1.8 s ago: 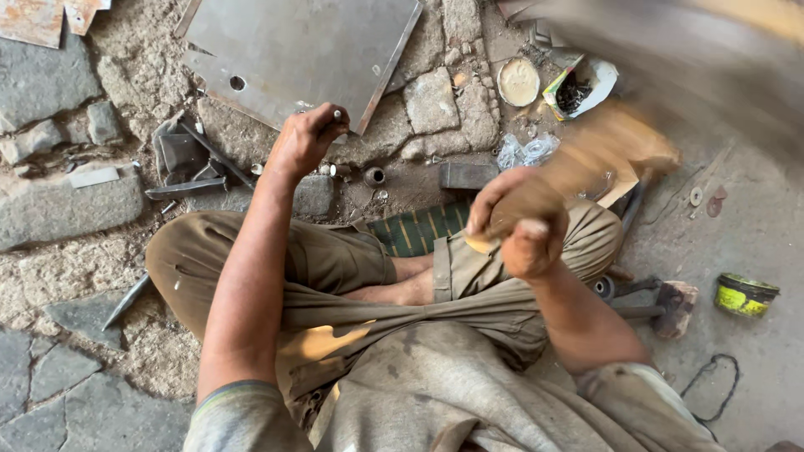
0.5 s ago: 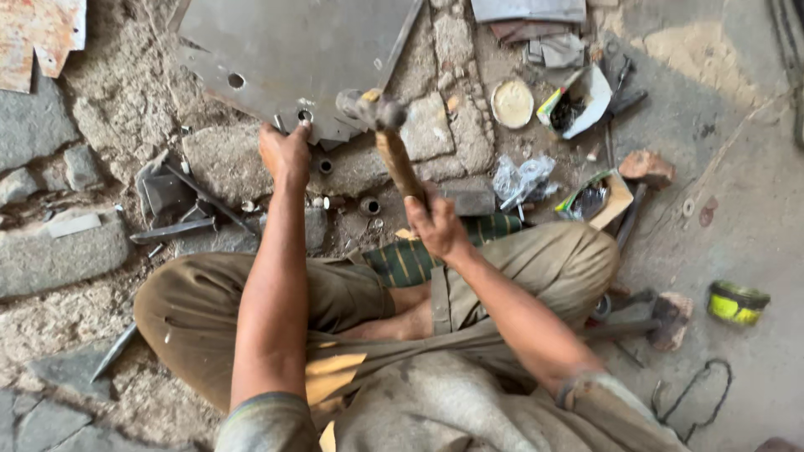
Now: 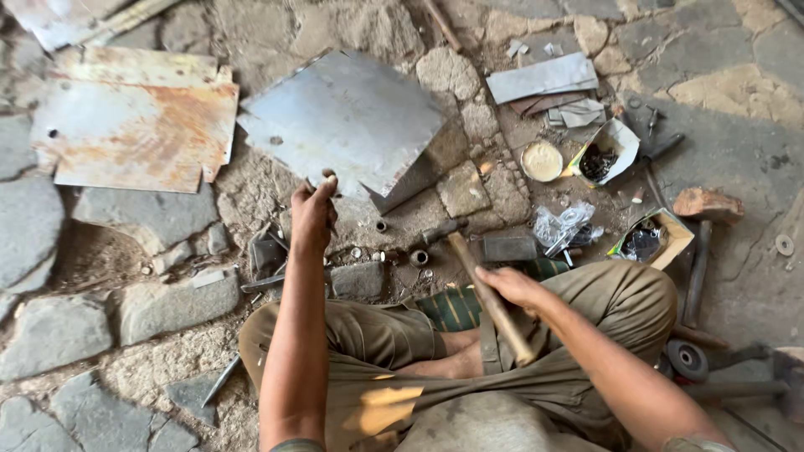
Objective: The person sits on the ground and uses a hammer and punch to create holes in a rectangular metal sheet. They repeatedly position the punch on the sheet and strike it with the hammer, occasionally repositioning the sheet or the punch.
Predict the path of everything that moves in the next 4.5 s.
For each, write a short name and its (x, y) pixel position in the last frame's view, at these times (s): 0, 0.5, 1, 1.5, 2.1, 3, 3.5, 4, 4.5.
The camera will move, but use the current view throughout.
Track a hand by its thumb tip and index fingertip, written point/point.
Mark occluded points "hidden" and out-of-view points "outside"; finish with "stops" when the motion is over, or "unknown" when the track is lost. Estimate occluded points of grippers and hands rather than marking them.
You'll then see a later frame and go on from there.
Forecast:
ball-peen hammer with wooden handle: (484, 289) (487, 291) (490, 293) (490, 293) (490, 293) (456, 242) (475, 263) (443, 196) (434, 198)
notched grey metal sheet: (342, 123) (389, 266) (356, 145) (363, 161) (362, 164) (362, 164) (362, 164) (374, 143) (381, 146)
thin pointed steel punch: (309, 186) (316, 197) (323, 207) (328, 216) (358, 213) (374, 215) (357, 219) (340, 186) (352, 190)
left hand: (334, 181)/(330, 187) (241, 258)/(245, 262) (336, 204)/(336, 209) (348, 213)/(347, 216) (355, 203)/(351, 206) (388, 216)/(381, 213) (345, 207)/(347, 198) (366, 190)/(354, 188) (372, 188)/(358, 187)
right hand: (480, 266)/(488, 290) (490, 232)/(474, 245) (420, 160)/(415, 169) (424, 193)/(426, 193) (477, 276)/(495, 253) (463, 264)/(475, 269) (480, 280)/(492, 288) (472, 241)/(473, 241) (459, 232)/(464, 233)

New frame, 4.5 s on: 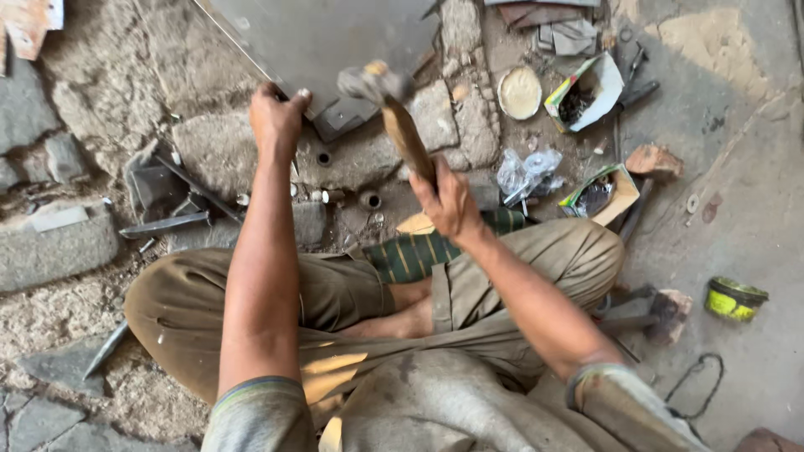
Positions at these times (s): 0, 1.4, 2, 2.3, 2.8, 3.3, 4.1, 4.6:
ball-peen hammer with wooden handle: (404, 136) (361, 134) (430, 223) (429, 295) (429, 295) (429, 295) (429, 295) (443, 283)
notched grey metal sheet: (327, 38) outside outside outside (263, 51) (308, 77) stops
thin pointed steel punch: (279, 93) hidden hidden hidden hidden hidden (267, 146) (293, 132)
left hand: (307, 95)/(288, 89) (305, 89)/(284, 85) (286, 96)/(287, 104) (260, 107)/(250, 102) (260, 141)/(253, 134) (282, 142)/(276, 144) (239, 134)/(231, 132) (280, 110)/(271, 107)
right hand: (419, 171)/(421, 169) (378, 163)/(393, 159) (427, 161)/(437, 162) (333, 51)/(338, 57) (343, 84)/(344, 93) (356, 121)/(362, 126) (424, 199)/(445, 174) (426, 217)/(424, 221)

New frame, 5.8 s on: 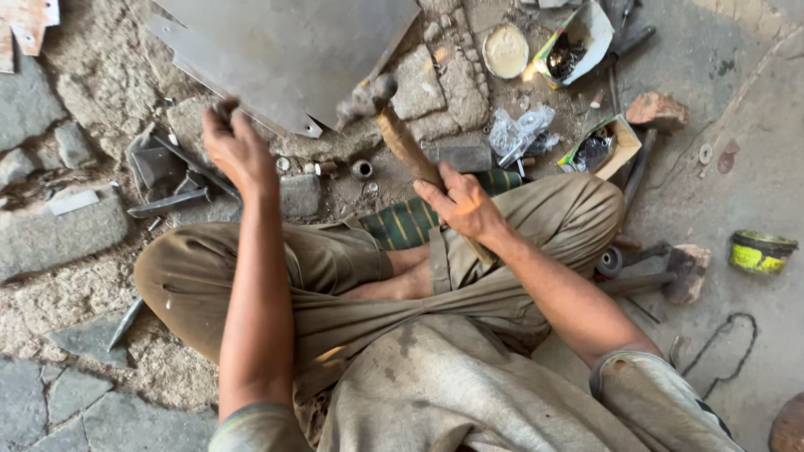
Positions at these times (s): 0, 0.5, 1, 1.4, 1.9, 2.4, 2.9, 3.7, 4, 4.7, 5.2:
ball-peen hammer with wooden handle: (408, 153) (378, 27) (354, 105) (347, 110) (430, 219) stops
notched grey metal sheet: (286, 44) (292, 1) (301, 10) (280, 11) outside outside outside (304, 51) stops
thin pointed steel punch: (227, 108) (252, 67) (252, 69) (243, 76) (231, 71) (238, 45) (248, 3) (218, 119) (218, 118) (274, 107) (283, 106)
rectangular steel block: (460, 158) (460, 158) (460, 158) (460, 158) (456, 167) (472, 151) (477, 154) (488, 157) stops
left hand: (234, 115)/(238, 106) (280, 64)/(264, 68) (282, 66)/(253, 67) (275, 69)/(259, 72) (265, 61)/(252, 55) (262, 46)/(252, 52) (339, 15)/outside (245, 103)/(243, 108) (246, 108)/(245, 110) (269, 87)/(263, 94) (279, 92)/(276, 92)
right hand: (424, 189)/(439, 191) (419, 137)/(424, 137) (382, 144)/(398, 149) (366, 157)/(386, 156) (450, 190)/(452, 150) (470, 174)/(489, 145) outside (348, 105)/(351, 112) (352, 105)/(358, 113) (419, 221)/(414, 224) (419, 219)/(418, 229)

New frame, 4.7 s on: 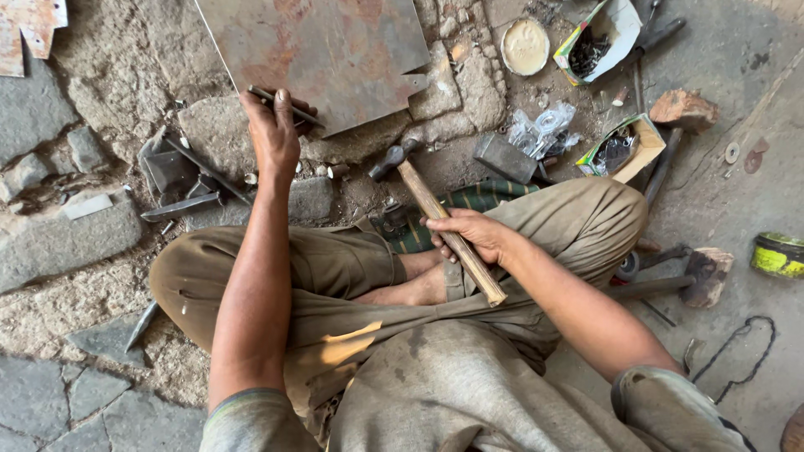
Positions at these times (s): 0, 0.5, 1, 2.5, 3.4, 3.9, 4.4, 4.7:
ball-peen hammer with wooden handle: (442, 223) (441, 223) (714, 207) (418, 167) (432, 223) stops
notched grey metal sheet: (317, 50) (317, 50) (317, 50) (317, 50) (265, 40) (265, 52) (265, 61) (265, 61)
thin pointed steel punch: (286, 107) (295, 106) (323, 107) (299, 106) (204, 136) (204, 139) (282, 114) (285, 113)
left hand: (281, 87)/(275, 94) (291, 91)/(289, 91) (335, 117)/(324, 111) (318, 106)/(313, 105) (223, 118)/(226, 122) (227, 121)/(230, 124) (266, 105)/(264, 102) (272, 101)/(270, 103)
right hand: (433, 223)/(427, 226) (433, 221)/(431, 231) (629, 238)/(582, 198) (435, 184)/(432, 205) (355, 100)/(356, 96) (354, 103)/(354, 97) (407, 206)/(425, 181) (419, 223)/(424, 220)

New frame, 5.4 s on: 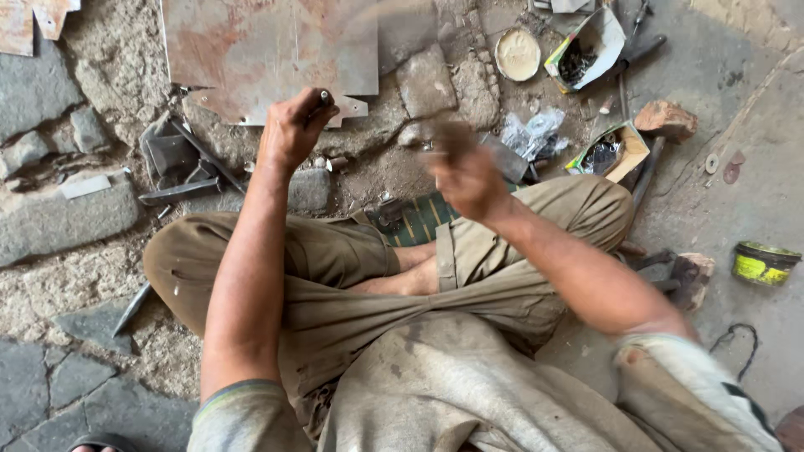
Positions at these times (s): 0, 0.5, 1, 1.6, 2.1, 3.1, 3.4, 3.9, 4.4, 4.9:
ball-peen hammer with wooden handle: (446, 132) (402, 138) (388, 140) (443, 213) stops
notched grey metal sheet: (271, 50) (271, 50) (271, 50) (268, 36) outside outside outside outside (306, 9) (313, 20)
thin pointed steel punch: (323, 98) (317, 114) (315, 113) (308, 105) (414, 70) (426, 38) (417, 47) (397, 25) (379, 83) (362, 86)
left hand: (335, 108)/(325, 102) (330, 111)/(325, 100) (330, 111)/(330, 101) (288, 122)/(307, 106) (282, 91)/(293, 92) (367, 85)/(347, 36) (366, 86)/(346, 36) (369, 91)/(351, 42) (360, 84)/(352, 31) (352, 88)/(331, 33)
right hand: (428, 143)/(426, 144) (414, 160)/(425, 147) (417, 179)/(430, 183) (305, 103)/(312, 96) (430, 61)/(422, 57) (430, 37)/(429, 36) (409, 44)/(409, 42) (378, 24)/(384, 13) (391, 75)/(391, 69) (356, 95)/(356, 85)

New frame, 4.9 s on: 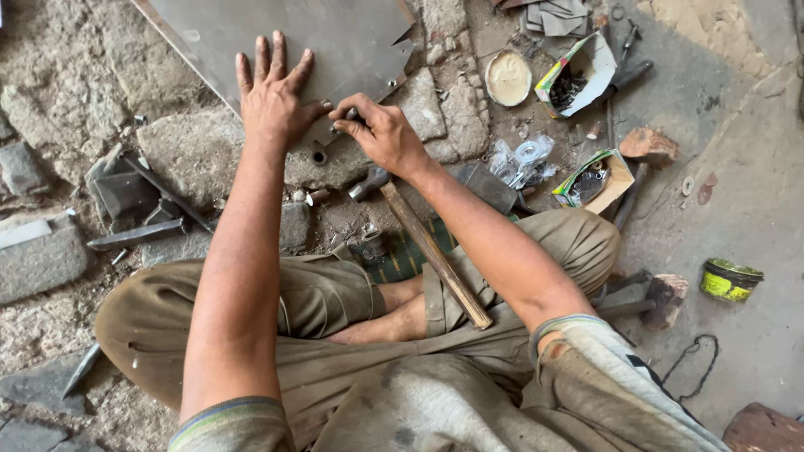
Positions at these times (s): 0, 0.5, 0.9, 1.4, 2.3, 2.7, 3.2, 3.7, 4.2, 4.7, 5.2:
ball-peen hammer with wooden handle: (428, 249) (428, 249) (428, 249) (428, 249) (422, 249) (444, 240) (488, 156) (433, 122) (366, 126) (351, 141) (447, 179)
notched grey metal sheet: (289, 50) (306, 63) (306, 63) (282, 51) (264, 30) (264, 30) (264, 30) (264, 30) (265, 24) (257, 22) (210, 36)
thin pointed steel punch: (344, 119) (306, 114) (370, 144) (333, 215) stops
short dark punch: hidden hidden hidden hidden (152, 203) (270, 101) (297, 98) (229, 91) (263, 92) (252, 93) (252, 85)
left hand: (332, 107)/(309, 47) (327, 100)/(313, 42) (322, 98)/(309, 40) (153, 189)/(129, 189) (181, 215)/(156, 196) (289, 104)/(269, 80) (310, 104)/(295, 72) (252, 94)/(224, 64) (259, 91)/(229, 104) (254, 89)/(213, 106) (271, 85)/(254, 62)
right hand: (337, 121)/(337, 110) (343, 113)/(352, 126) (357, 152)/(360, 147) (360, 97)/(356, 115) (405, 246)/(407, 248) (429, 262)/(429, 245) (473, 230)/(463, 210) (451, 179)/(440, 179) (398, 170)/(398, 176) (382, 171)/(390, 177) (452, 201)/(437, 220)

